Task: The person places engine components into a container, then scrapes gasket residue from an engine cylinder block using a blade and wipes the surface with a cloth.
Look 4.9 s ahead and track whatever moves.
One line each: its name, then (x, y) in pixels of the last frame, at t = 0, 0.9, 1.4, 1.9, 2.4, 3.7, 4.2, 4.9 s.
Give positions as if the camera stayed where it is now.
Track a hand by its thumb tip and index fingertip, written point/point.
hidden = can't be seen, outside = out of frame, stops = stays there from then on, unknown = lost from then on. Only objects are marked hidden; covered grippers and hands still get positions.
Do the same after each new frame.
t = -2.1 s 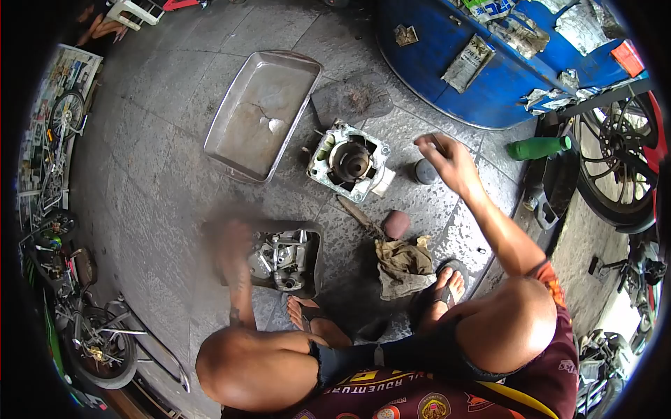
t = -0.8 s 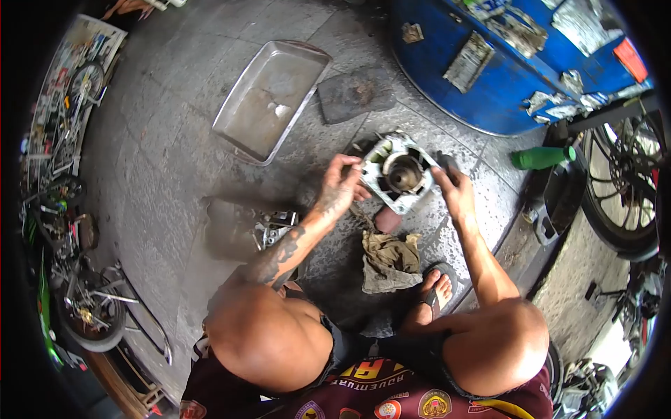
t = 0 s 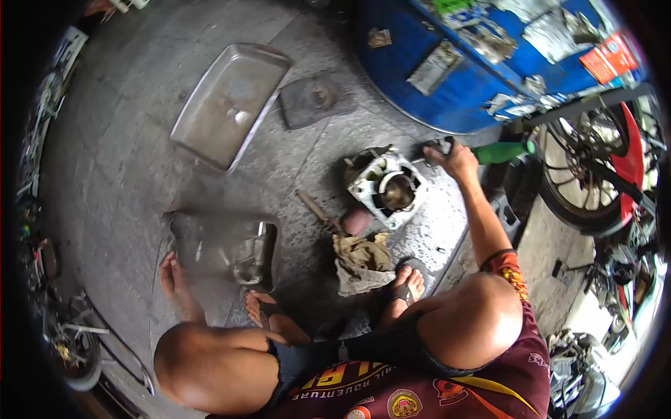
silver engine cylinder block: (388, 188) (388, 188) (388, 188) (388, 188) (388, 188) (388, 188) (385, 189) (409, 195)
flat metal scraper blade: (450, 141) hidden hidden hidden hidden (437, 169) (434, 188) (456, 221)
metal piston with pin: (433, 153) (312, 195) (239, 228) (267, 245) (284, 240) (307, 239) stops
dark cut-open jug container of engine parts: (225, 251) (226, 248) (227, 244) (256, 236) (262, 223) (296, 220) stops
left hand: (174, 261)/(176, 252) (215, 277)/(225, 272) (234, 270)/(236, 258) (252, 263)/(253, 253) (254, 254)/(259, 257) (354, 203)/(341, 192) (359, 190)/(343, 190) (408, 166)/(391, 150)
right hand: (425, 151)/(453, 143) (331, 212)/(330, 177) (260, 246)/(258, 209) (288, 254)/(275, 223) (302, 254)/(291, 223) (435, 173)/(430, 179) (430, 191)/(428, 199) (461, 226)/(448, 220)

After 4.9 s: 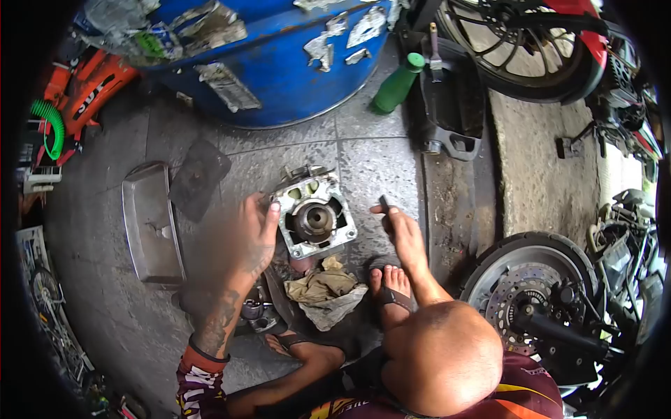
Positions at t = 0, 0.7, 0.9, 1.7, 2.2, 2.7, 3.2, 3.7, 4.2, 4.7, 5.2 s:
flat metal scraper blade: (385, 205) (341, 177) (341, 176) (336, 170) (321, 165) (309, 168) (318, 173) (334, 175) (337, 178) (341, 183) (346, 193)
left hand: (275, 205)/(261, 194) (314, 184)/(313, 170) (314, 188)/(312, 178) (311, 189)/(305, 184) stops
right hand: (391, 210)/(377, 209) (360, 179)/(358, 172) (361, 179)/(358, 170) (357, 176)/(346, 163) (335, 157)/(322, 155) (317, 160)/(313, 156) (325, 169)/(327, 161) (342, 171)/(343, 166) (347, 181)/(352, 174) (347, 187)/(357, 187) (350, 201)/(360, 208)

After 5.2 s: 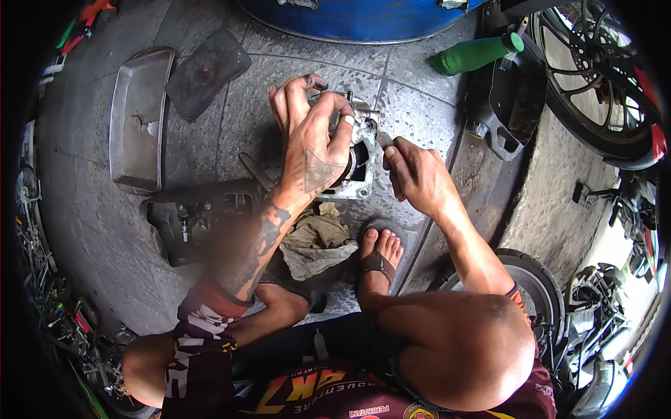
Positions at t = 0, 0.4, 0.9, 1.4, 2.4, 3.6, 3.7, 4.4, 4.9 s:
flat metal scraper blade: (385, 141) (382, 171) (382, 184) (383, 170) (385, 182) (384, 179) (385, 178) (381, 180) (378, 178)
right hand: (388, 152)/(393, 164) (387, 183)/(392, 190) (387, 195)/(389, 204) (386, 172)/(391, 188) (391, 191)/(396, 195) (388, 188)/(393, 195) (388, 186)/(394, 192) (387, 187)/(395, 193) (382, 186)/(388, 192)

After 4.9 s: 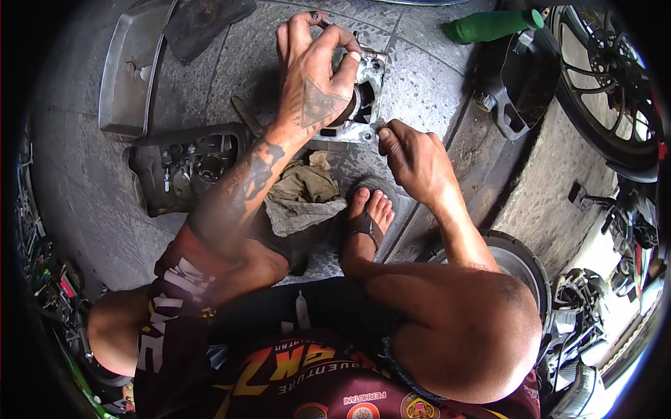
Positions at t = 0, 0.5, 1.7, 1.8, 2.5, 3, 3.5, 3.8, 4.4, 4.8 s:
flat metal scraper blade: (379, 126) (374, 130) (371, 134) (371, 136) (372, 134) (377, 131) (376, 139) (370, 141) (368, 138) (373, 135)
right hand: (381, 134)/(387, 143) (378, 133)/(384, 143) (370, 142)/(381, 151) (373, 144)/(383, 153) (373, 140)/(383, 144) (380, 133)/(388, 139) (379, 139)/(392, 156) (375, 147)/(381, 166) (372, 142)/(382, 147) (375, 138)/(389, 143)

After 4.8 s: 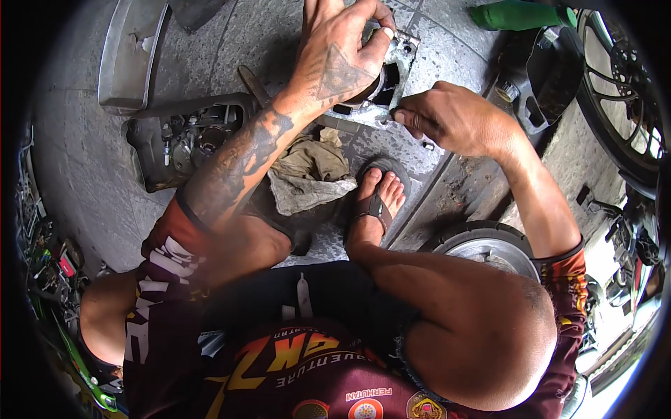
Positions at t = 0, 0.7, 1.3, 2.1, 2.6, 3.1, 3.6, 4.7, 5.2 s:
flat metal scraper blade: (394, 112) (387, 120) (388, 120) (390, 120) (389, 122) (393, 110) (394, 121) (399, 112) (439, 134)
right hand: (397, 116)/(411, 123) (389, 127)/(398, 142) (397, 125)/(402, 138) (402, 122)/(413, 132) (403, 129)/(416, 136) (406, 113)/(409, 109) (408, 127)/(422, 131) (421, 112)/(422, 106) (459, 145)/(467, 150)

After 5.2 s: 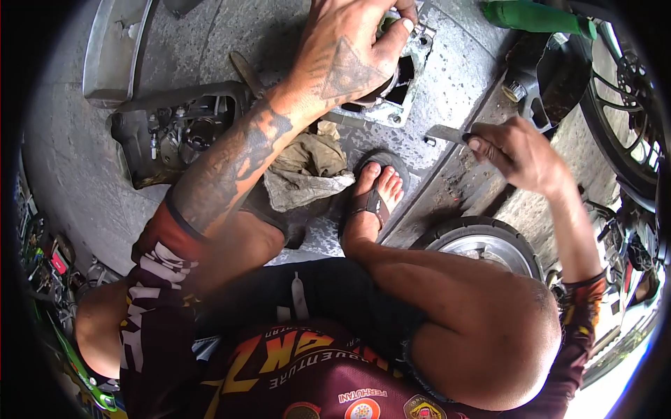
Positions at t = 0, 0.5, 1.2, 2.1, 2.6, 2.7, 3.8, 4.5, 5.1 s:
silver engine cylinder block: (386, 73) (397, 54) (429, 71) (432, 67) (407, 60) (405, 61) (401, 69) (385, 66) (389, 67)
flat metal scraper blade: (448, 134) (481, 106) (472, 105) (467, 91) (449, 74) (449, 70) (437, 63) (424, 62) (420, 52)
left hand: (409, 24)/(394, 16) (378, 130)/(412, 92) (410, 73)/(432, 77) (426, 10)/(439, 6) (421, 32)/(429, 6) (414, 43)/(429, 17) (419, 48)/(420, 33) (412, 45)/(413, 29) (416, 42)/(410, 27)
right hand: (469, 149)/(475, 153) (481, 128)/(451, 139) (472, 125)/(443, 135) (468, 111)/(440, 122) (465, 97)/(446, 104) (466, 95)/(454, 101) (454, 88)/(450, 97) (432, 79)/(432, 92) (431, 68)/(429, 79)

